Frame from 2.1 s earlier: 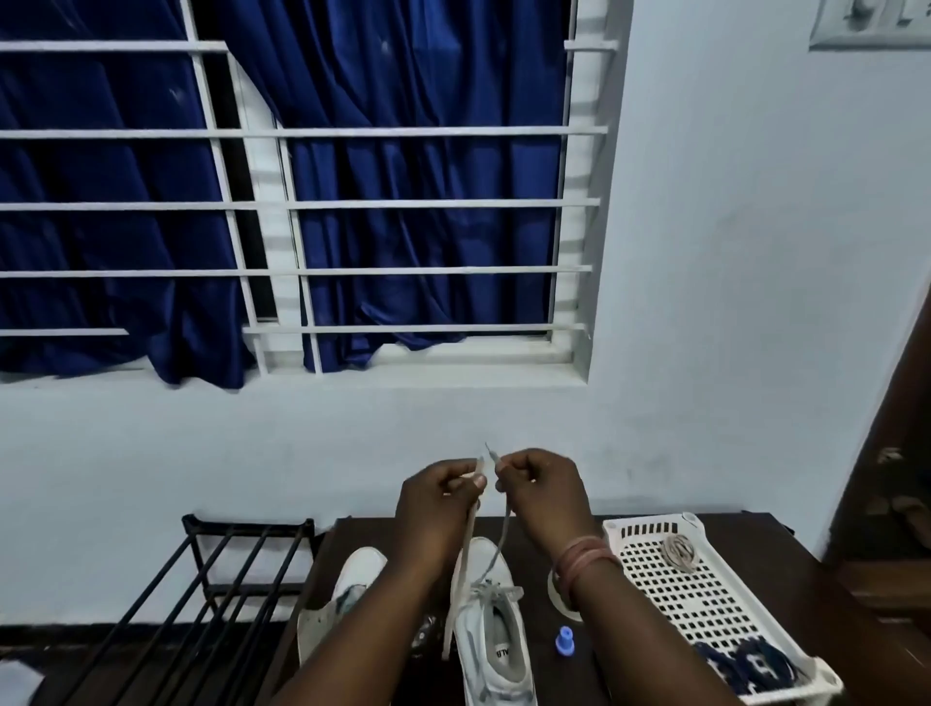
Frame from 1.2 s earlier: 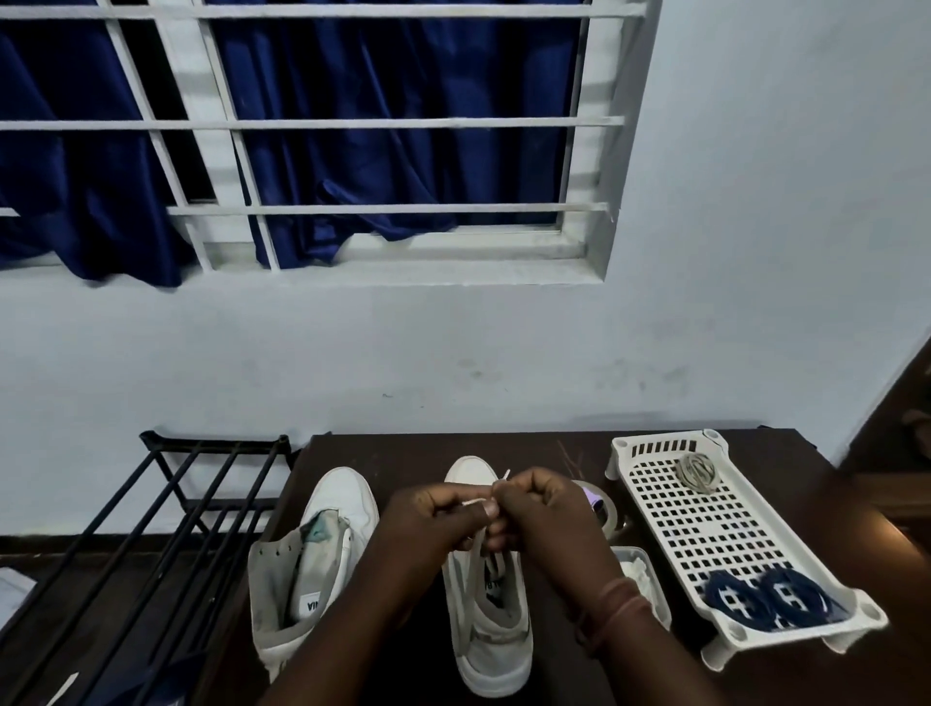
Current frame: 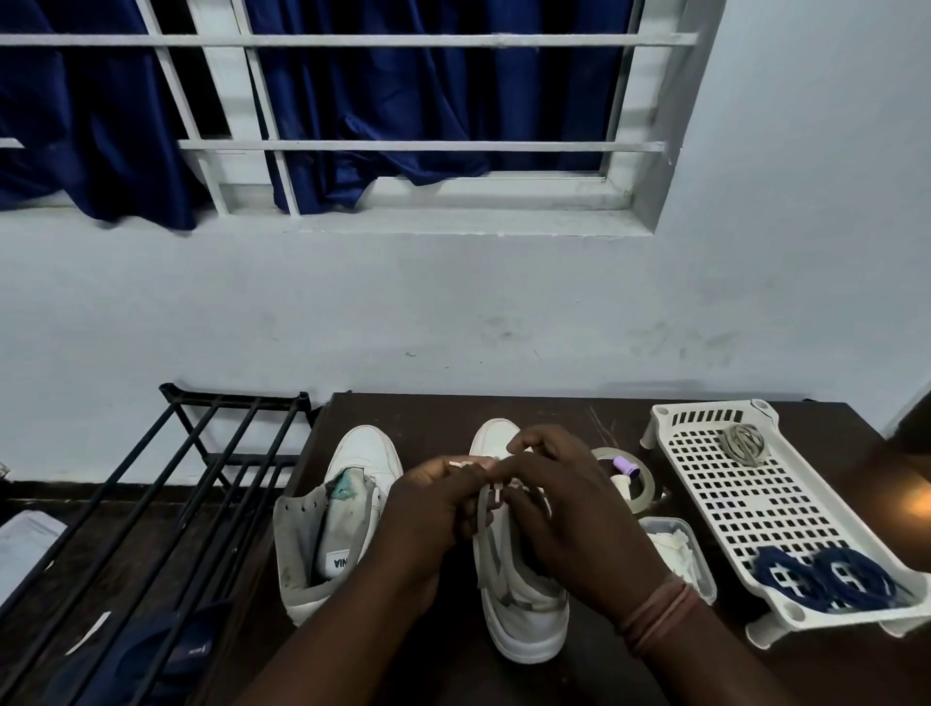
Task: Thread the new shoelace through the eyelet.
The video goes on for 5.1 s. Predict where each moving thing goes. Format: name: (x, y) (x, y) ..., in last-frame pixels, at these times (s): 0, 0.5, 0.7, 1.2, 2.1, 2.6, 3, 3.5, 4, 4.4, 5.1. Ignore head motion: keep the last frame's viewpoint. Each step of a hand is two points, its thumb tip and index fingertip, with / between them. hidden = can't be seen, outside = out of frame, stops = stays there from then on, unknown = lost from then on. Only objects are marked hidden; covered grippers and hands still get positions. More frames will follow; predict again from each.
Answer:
off-white shoelace: (482, 470) (509, 515) (511, 523) (521, 475) (523, 479) (523, 477) (525, 480) (518, 480) (520, 481) (516, 480) (504, 488)
left hand: (492, 467)/(498, 470) (422, 444)/(416, 440) (486, 460)/(475, 465) (484, 470)/(474, 500) (506, 484)/(511, 495) (491, 476)/(511, 480) (507, 475)/(503, 490) (472, 472)/(477, 489) (471, 445)/(489, 452) (474, 438)/(487, 448) (440, 429)/(454, 439)
right hand: (511, 493)/(487, 472) (625, 418)/(622, 429) (569, 488)/(588, 495) (632, 447)/(645, 481) (556, 497)/(536, 479) (558, 499)/(535, 471) (571, 453)/(592, 487) (559, 464)/(601, 501) (554, 437)/(560, 477) (543, 432)/(527, 467) (567, 442)/(552, 455)

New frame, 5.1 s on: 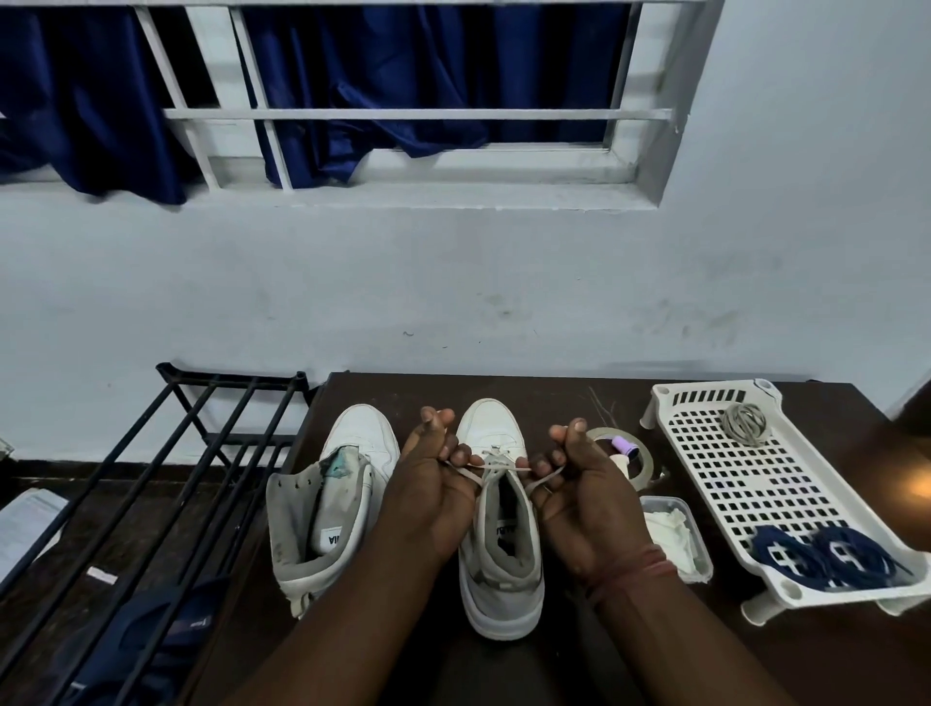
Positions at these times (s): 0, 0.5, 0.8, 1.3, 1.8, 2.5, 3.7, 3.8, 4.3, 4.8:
off-white shoelace: (499, 466) (501, 451) (506, 449) (494, 463) (505, 422) (490, 435) (493, 439) (493, 438) (494, 444) (489, 434)
left hand: (434, 407)/(449, 416) (475, 397)/(494, 393) (485, 398)/(508, 390) (447, 398)/(471, 395) (496, 432)/(491, 416) (487, 433)/(502, 429) (498, 442)/(492, 434) (498, 440)/(494, 431) (491, 431)/(474, 432) (470, 423)/(470, 428)
right hand: (563, 420)/(548, 432) (534, 406)/(519, 400) (529, 405)/(511, 391) (546, 414)/(533, 395) (511, 441)/(510, 420) (506, 439)/(496, 423) (512, 439)/(508, 432) (514, 445)/(491, 441) (490, 452)/(507, 423) (527, 413)/(526, 420)

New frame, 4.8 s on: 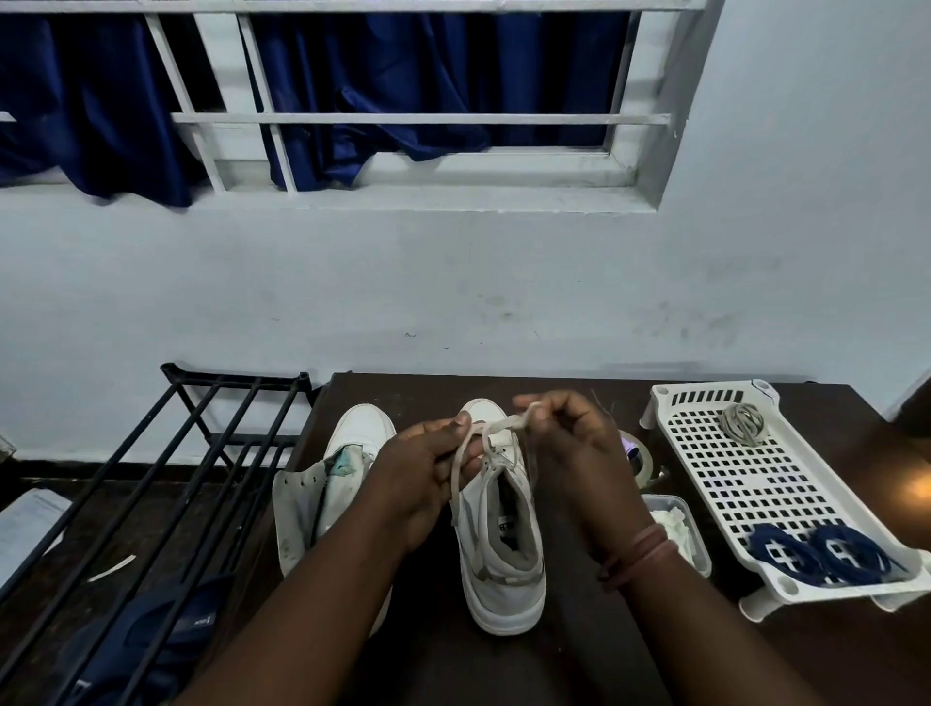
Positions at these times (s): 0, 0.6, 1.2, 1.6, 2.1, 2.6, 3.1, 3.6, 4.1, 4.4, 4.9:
off-white shoelace: (492, 432) (497, 461) (500, 463) (498, 463) (496, 462) (486, 454) (499, 465) (498, 473) (502, 487) (498, 482) (500, 476)
left hand: (473, 422)/(473, 426) (432, 421)/(432, 420) (491, 452)/(484, 481) (479, 427)/(474, 465) (460, 442)/(461, 466) (479, 457)/(491, 437) (491, 464)/(491, 475) (481, 482)/(492, 497) (489, 491)/(495, 497) (495, 493)/(475, 534) (497, 506)/(506, 509)
right hand: (529, 412)/(528, 419) (579, 423)/(590, 439) (516, 480)/(551, 500) (536, 456)/(555, 497) (541, 466)/(552, 504) (518, 455)/(504, 410) (518, 466)/(532, 493) (521, 506)/(540, 537) (525, 501)/(520, 517) (521, 493)/(528, 511) (512, 512)/(525, 510)

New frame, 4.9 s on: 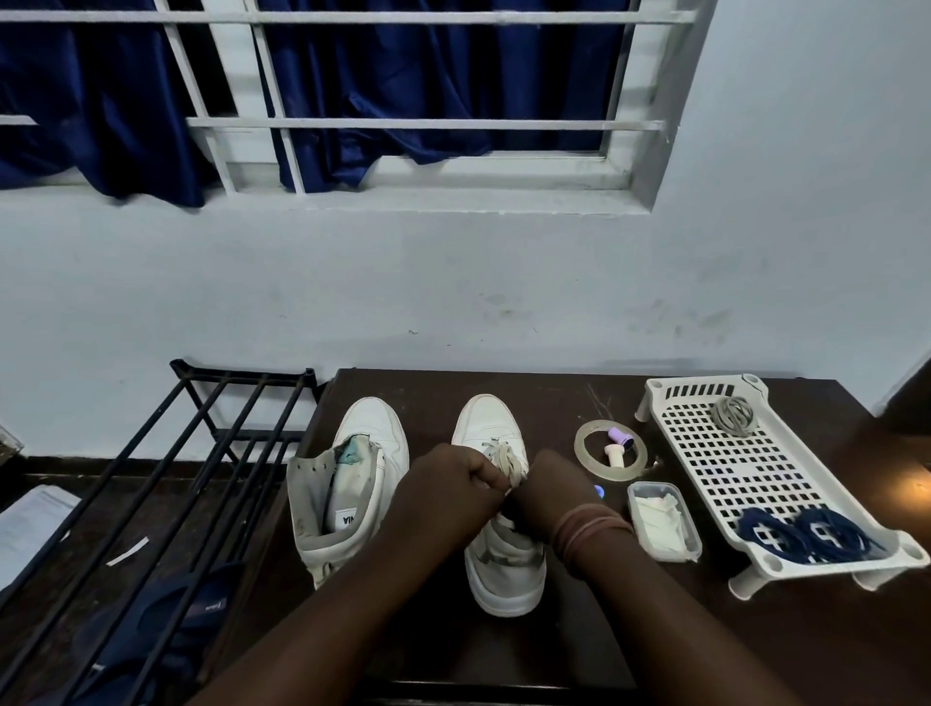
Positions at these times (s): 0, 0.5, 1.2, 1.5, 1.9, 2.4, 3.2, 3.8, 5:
white sneaker: (498, 509) (498, 508) (447, 484) (420, 472) (357, 494) (348, 462) stops
white sneaker: (348, 489) (348, 489) (366, 496) (340, 488) (243, 383) (374, 358) (501, 505) stops
off-white shoelace: (502, 463) (354, 442) stops
off-white shoelace: (732, 415) (732, 415) (732, 415) (732, 415) (732, 415) (732, 415) (732, 415) (737, 407) (652, 370)
left hand: (499, 488)/(507, 491) (510, 500)/(479, 480) (406, 497)/(340, 448) (346, 482)/(334, 467) (258, 389)/(237, 387) (384, 362)/(363, 358) (515, 468)/(517, 475) (702, 412)/(703, 419) (647, 372)/(648, 364)
right hand: (513, 496)/(526, 493) (520, 528)/(528, 523) (462, 476)/(465, 484) (430, 467)/(425, 469) (340, 471)/(355, 486) (459, 434)/(441, 419) (536, 461)/(514, 455) (757, 415)/(749, 417) (663, 359)/(654, 379)

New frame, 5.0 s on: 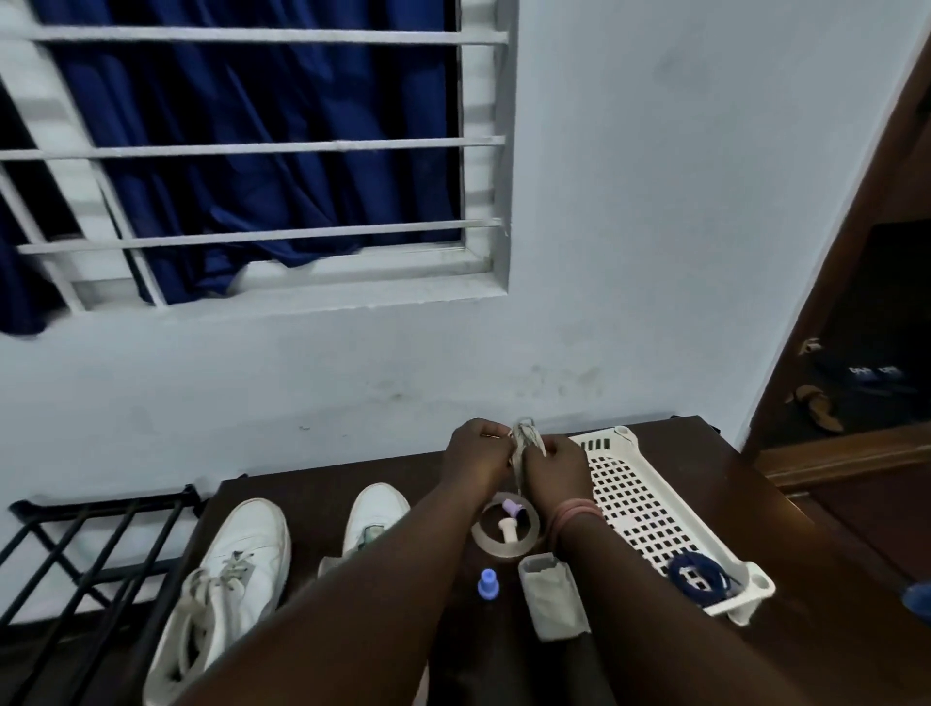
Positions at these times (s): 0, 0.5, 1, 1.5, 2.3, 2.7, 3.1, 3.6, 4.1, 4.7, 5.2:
white sneaker: (367, 536) (367, 536) (367, 536) (367, 536) (367, 536) (367, 536) (367, 536) (367, 536) (392, 638) stops
off-white shoelace: (525, 441) (399, 485) (379, 543) (397, 562) (366, 530) (359, 536) (369, 525) (321, 575) (348, 554) (356, 547) (352, 534)
left hand: (511, 449)/(514, 439) (355, 503)/(366, 501) (303, 538)/(283, 534) (347, 544)/(355, 554) (329, 531)/(329, 531) (312, 536)/(312, 535) (349, 518)/(372, 499) (296, 492)/(313, 496) (348, 555)/(357, 549) (355, 561)/(365, 554) (364, 562)/(370, 567)
right hand: (525, 433)/(520, 454) (398, 492)/(401, 496) (394, 560)/(376, 543) (403, 576)/(382, 564) (416, 545)/(396, 526) (405, 536)/(407, 507) (375, 511)/(366, 497) (358, 510)/(354, 519) (388, 557)/(378, 559) (375, 555)/(381, 586) (384, 556)/(384, 571)

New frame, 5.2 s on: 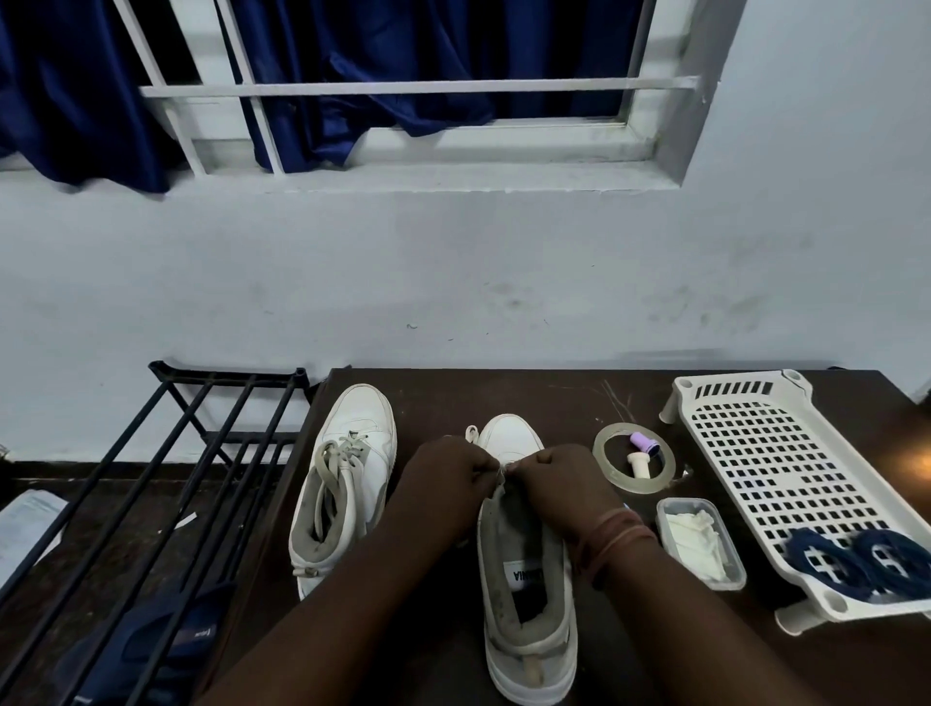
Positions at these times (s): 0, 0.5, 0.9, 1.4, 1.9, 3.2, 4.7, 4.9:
off-white shoelace: (474, 441) (473, 438) (475, 436) (473, 445) (515, 452) (552, 457) (553, 439) (523, 459)
left hand: (495, 473)/(498, 479) (519, 482)/(490, 491) (504, 462)/(492, 469) (488, 475)/(487, 491) (499, 473)/(504, 481) (493, 483)/(499, 489) (485, 443)/(474, 497) (460, 433)/(440, 474)
right hand: (514, 470)/(511, 485) (518, 477)/(505, 479) (523, 472)/(505, 481) (507, 468)/(510, 472) (563, 413)/(566, 430) (626, 376)/(630, 389) (585, 385)/(568, 416) (561, 383)/(560, 420)

